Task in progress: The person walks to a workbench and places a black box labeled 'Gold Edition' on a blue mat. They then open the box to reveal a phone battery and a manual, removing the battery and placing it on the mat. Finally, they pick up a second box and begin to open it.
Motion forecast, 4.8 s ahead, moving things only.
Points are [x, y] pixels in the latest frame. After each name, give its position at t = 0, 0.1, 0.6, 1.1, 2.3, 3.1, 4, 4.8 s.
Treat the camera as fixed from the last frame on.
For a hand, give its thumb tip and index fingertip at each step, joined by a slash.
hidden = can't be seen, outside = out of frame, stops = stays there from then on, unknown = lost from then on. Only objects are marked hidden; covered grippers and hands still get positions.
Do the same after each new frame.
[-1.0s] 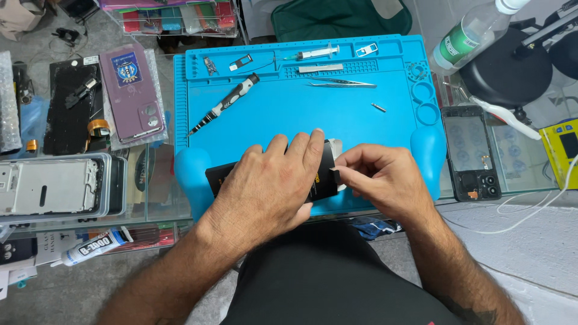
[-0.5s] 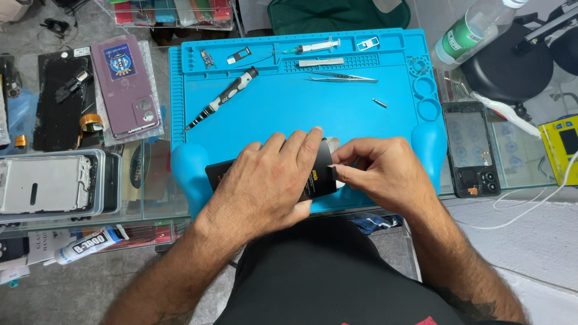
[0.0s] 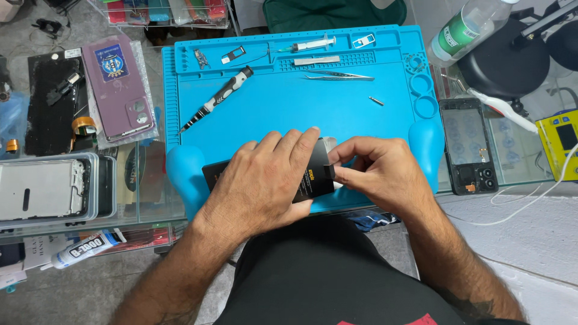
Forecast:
black cardboard box: [269, 176] [269, 176] [270, 176] [254, 176] [249, 163] [260, 149] [156, 142] outside
bubble-wrapped phone screen: hidden hidden hidden hidden hidden hidden [300, 138] [352, 123]
left hand: [323, 203]/[313, 130] [317, 201]/[314, 130] [317, 205]/[321, 125] [310, 183]/[314, 154] [263, 200]/[272, 130] [272, 165]/[285, 133] [164, 188]/[160, 90] outside
right hand: [330, 171]/[330, 165] [331, 173]/[327, 166] [337, 173]/[331, 176] [323, 174]/[315, 166] [320, 160]/[311, 157] [327, 154]/[326, 165] [362, 145]/[358, 143] [386, 166]/[390, 158]

